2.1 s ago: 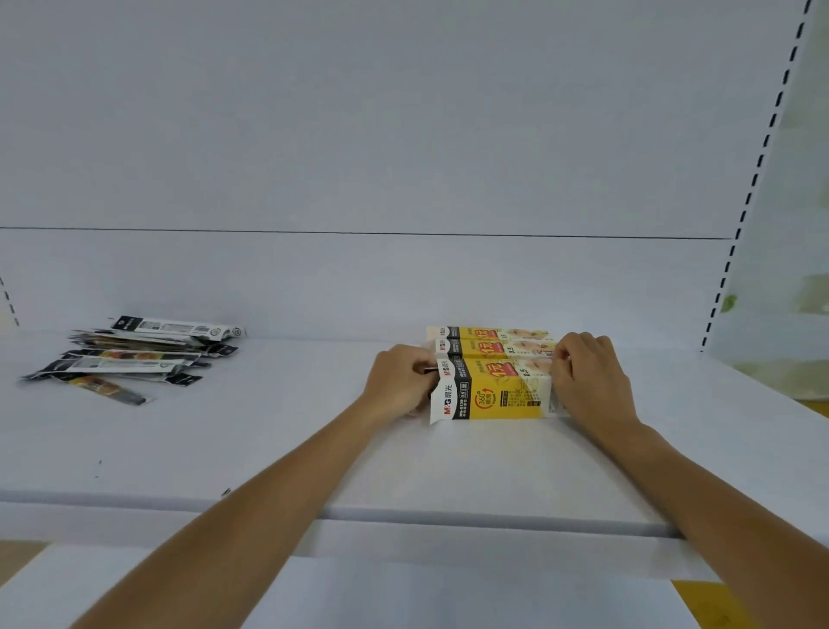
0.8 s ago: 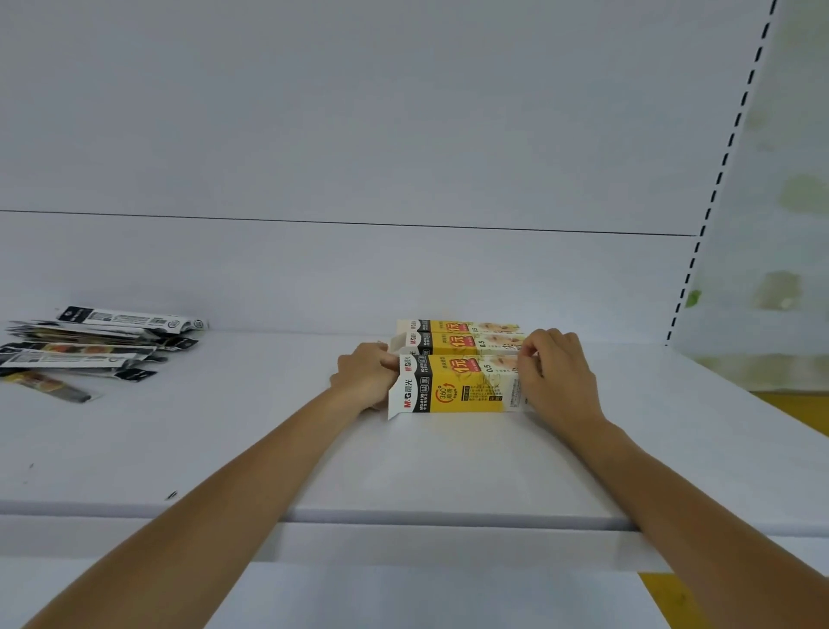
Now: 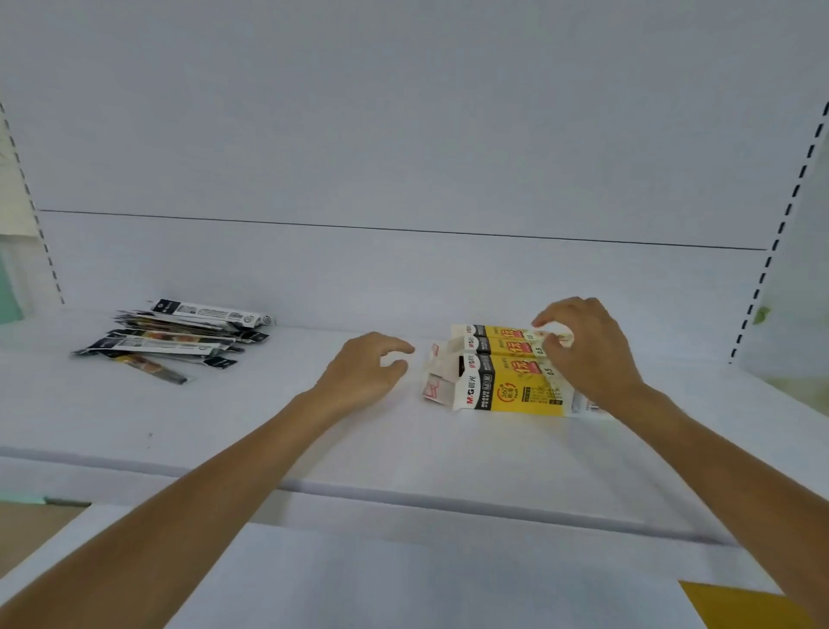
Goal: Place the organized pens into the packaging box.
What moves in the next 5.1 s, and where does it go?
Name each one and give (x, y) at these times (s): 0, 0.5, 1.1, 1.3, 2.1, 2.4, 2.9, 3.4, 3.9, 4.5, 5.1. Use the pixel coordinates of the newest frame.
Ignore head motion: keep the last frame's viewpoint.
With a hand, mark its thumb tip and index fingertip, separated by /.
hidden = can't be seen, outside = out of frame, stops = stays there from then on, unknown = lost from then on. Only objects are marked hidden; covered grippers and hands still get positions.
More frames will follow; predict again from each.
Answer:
bunch of wrapped pen refills: (155, 350) (155, 350) (155, 350) (143, 345) (110, 329) (87, 326) (44, 339) (40, 346) (78, 355) (198, 344) (379, 365)
left hand: (404, 358)/(414, 344) (6, 393)/(0, 353) (44, 351)/(58, 340) (88, 346)/(105, 329) (52, 322)/(61, 323) (40, 321)/(37, 321) (54, 332)/(46, 344) (57, 331)/(69, 342) (69, 365)/(67, 365) (204, 345)/(193, 341) (400, 351)/(378, 363)
right hand: (549, 334)/(535, 327) (145, 329)/(129, 269) (159, 288)/(160, 272) (164, 358)/(171, 344) (155, 367)/(170, 362) (123, 334)/(138, 344) (57, 333)/(67, 333) (58, 334)/(74, 331) (103, 349)/(119, 284) (179, 349)/(198, 336) (599, 344)/(593, 354)

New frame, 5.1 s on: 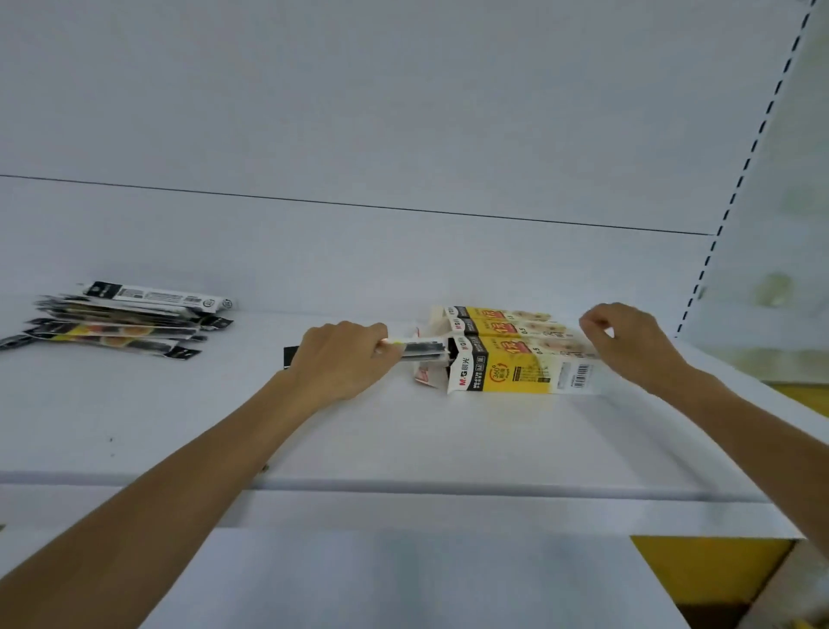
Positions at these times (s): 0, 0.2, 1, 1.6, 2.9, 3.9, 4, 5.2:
yellow and white M&G box: (523, 366) (520, 365) (516, 369) (509, 378) (515, 377) (527, 380) (527, 381) (540, 377)
bunch of wrapped pen refills: (372, 351) (388, 353) (397, 363) (415, 366) (413, 375) (442, 356) (440, 359) hidden
left hand: (396, 336)/(371, 349) (407, 339)/(385, 352) (400, 355)/(377, 377) (421, 342)/(414, 367) (389, 367)/(393, 372) (447, 373)/(463, 367) (440, 379)/(457, 368) (457, 407)/(468, 404)
right hand: (587, 325)/(581, 334) (598, 341)/(591, 354) (593, 339)/(580, 348) (576, 342)/(572, 354) (556, 348)/(545, 361) (559, 349)/(547, 363) (560, 351)/(547, 366) (556, 345)/(539, 357)

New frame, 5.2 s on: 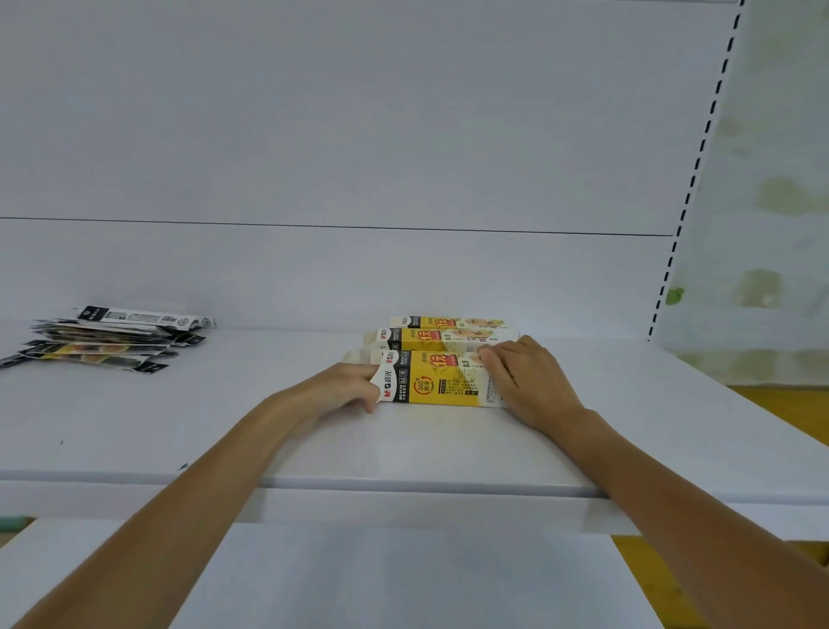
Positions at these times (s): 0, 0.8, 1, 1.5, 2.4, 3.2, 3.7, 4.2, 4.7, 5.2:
bunch of wrapped pen refills: (88, 353) (88, 353) (88, 353) (88, 353) (94, 347) outside (46, 319) (100, 371) (113, 369) (118, 349)
left hand: (368, 409)/(391, 408) (313, 388)/(326, 370) (194, 396)/(203, 371) outside outside outside outside outside/(18, 348) (47, 369)/(66, 323) (48, 352)/(39, 352)
right hand: (485, 349)/(477, 362) (482, 357)/(485, 314) (319, 313)/(310, 259) outside (87, 329)/(105, 335) (51, 359)/(57, 365) (4, 335)/outside (40, 387)/(90, 362) (82, 358)/(84, 349) (75, 314)/(95, 330)

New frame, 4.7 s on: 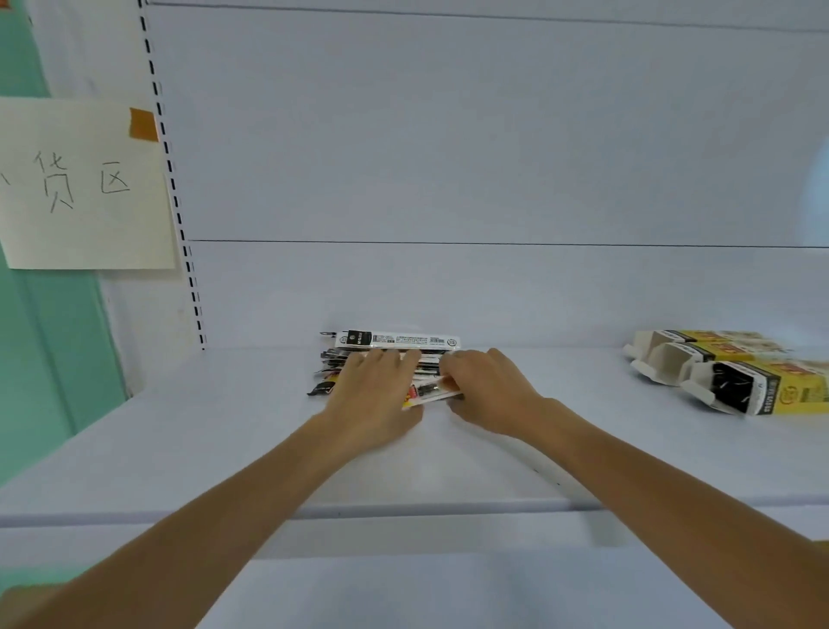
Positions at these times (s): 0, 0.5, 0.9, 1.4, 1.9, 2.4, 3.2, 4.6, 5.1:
bunch of wrapped pen refills: (417, 393) (421, 372) (441, 375) (593, 373) (613, 381) (635, 377) (644, 381) (654, 381) (653, 396)
left hand: (424, 395)/(417, 348) (418, 378)/(402, 379) (452, 378)/(430, 391) (646, 362)/(613, 384) (680, 363)/(650, 384) (698, 364)/(666, 384) (689, 369)/(704, 394) (736, 377)/(734, 390) (745, 395)/(725, 398)
right hand: (451, 383)/(445, 374) (446, 339)/(454, 354) (460, 349)/(468, 361) (661, 338)/(645, 331) outside outside/(817, 362) outside/(826, 361) outside/(825, 362) outside/(827, 362)

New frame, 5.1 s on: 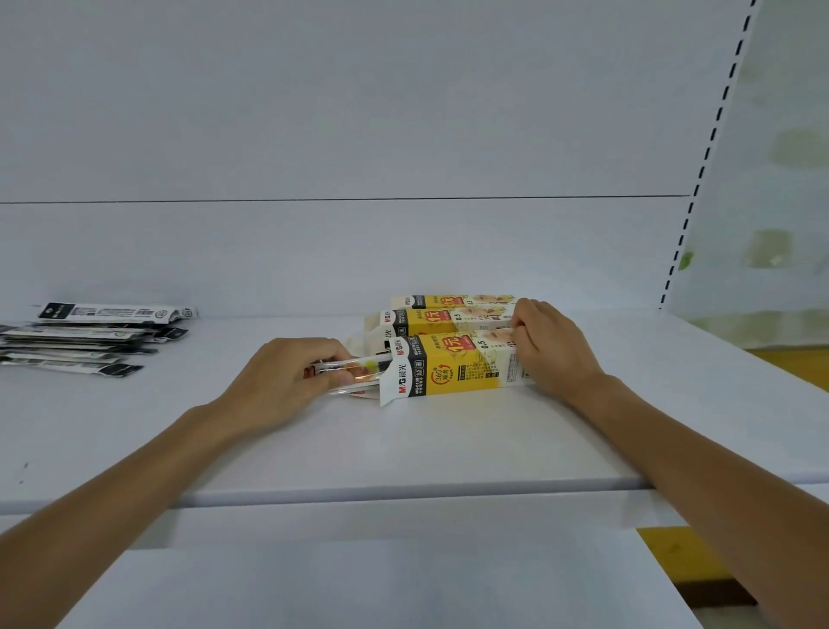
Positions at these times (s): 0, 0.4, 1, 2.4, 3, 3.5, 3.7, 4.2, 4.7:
yellow and white M&G box: (456, 363) (455, 366) (457, 359) (446, 363) (443, 363) (464, 364) (466, 362) (448, 345) (440, 331)
yellow and white M&G box: (449, 319) (449, 319) (449, 319) (449, 319) (449, 319) (452, 318) (455, 320) (461, 303) (486, 364)
bunch of wrapped pen refills: (356, 370) (372, 369) (357, 363) (377, 349) (375, 350) hidden hidden hidden hidden
left hand: (354, 371)/(353, 374) (388, 373)/(382, 378) (360, 364)/(359, 368) (384, 368)/(406, 377) (378, 361)/(381, 362) (403, 368)/(394, 319) (409, 374)/(406, 335) (406, 350)/(398, 332) (358, 346)/(370, 301)
right hand: (521, 321)/(520, 330) (516, 322)/(516, 331) (519, 322)/(525, 340) (514, 320)/(518, 338) (520, 326)/(521, 340) (478, 323)/(478, 293) (454, 322)/(460, 304) (494, 312)/(490, 268) (451, 337)/(448, 288)

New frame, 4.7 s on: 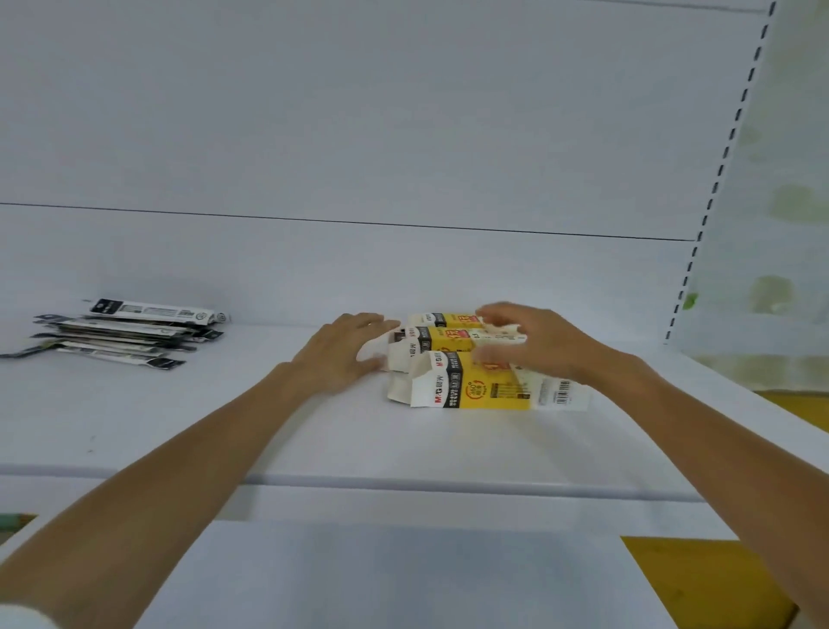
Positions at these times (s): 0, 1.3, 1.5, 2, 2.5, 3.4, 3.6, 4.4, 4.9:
bunch of wrapped pen refills: (129, 327) (129, 327) (120, 323) (86, 306) (63, 333) (77, 340) (75, 335) (67, 329) (47, 326)
left hand: (382, 357)/(395, 317) (17, 334)/(38, 309) (38, 329)/(53, 311) (6, 308)/outside outside (1, 338)/(32, 320) outside/(34, 308) outside outside
right hand: (472, 353)/(470, 309) (120, 342)/(143, 313) (128, 324)/(136, 320) (85, 308)/(94, 308) (69, 331)/(72, 322) (50, 345)/(86, 339) (39, 350)/(73, 336) (71, 336)/(83, 345) outside/(17, 365)

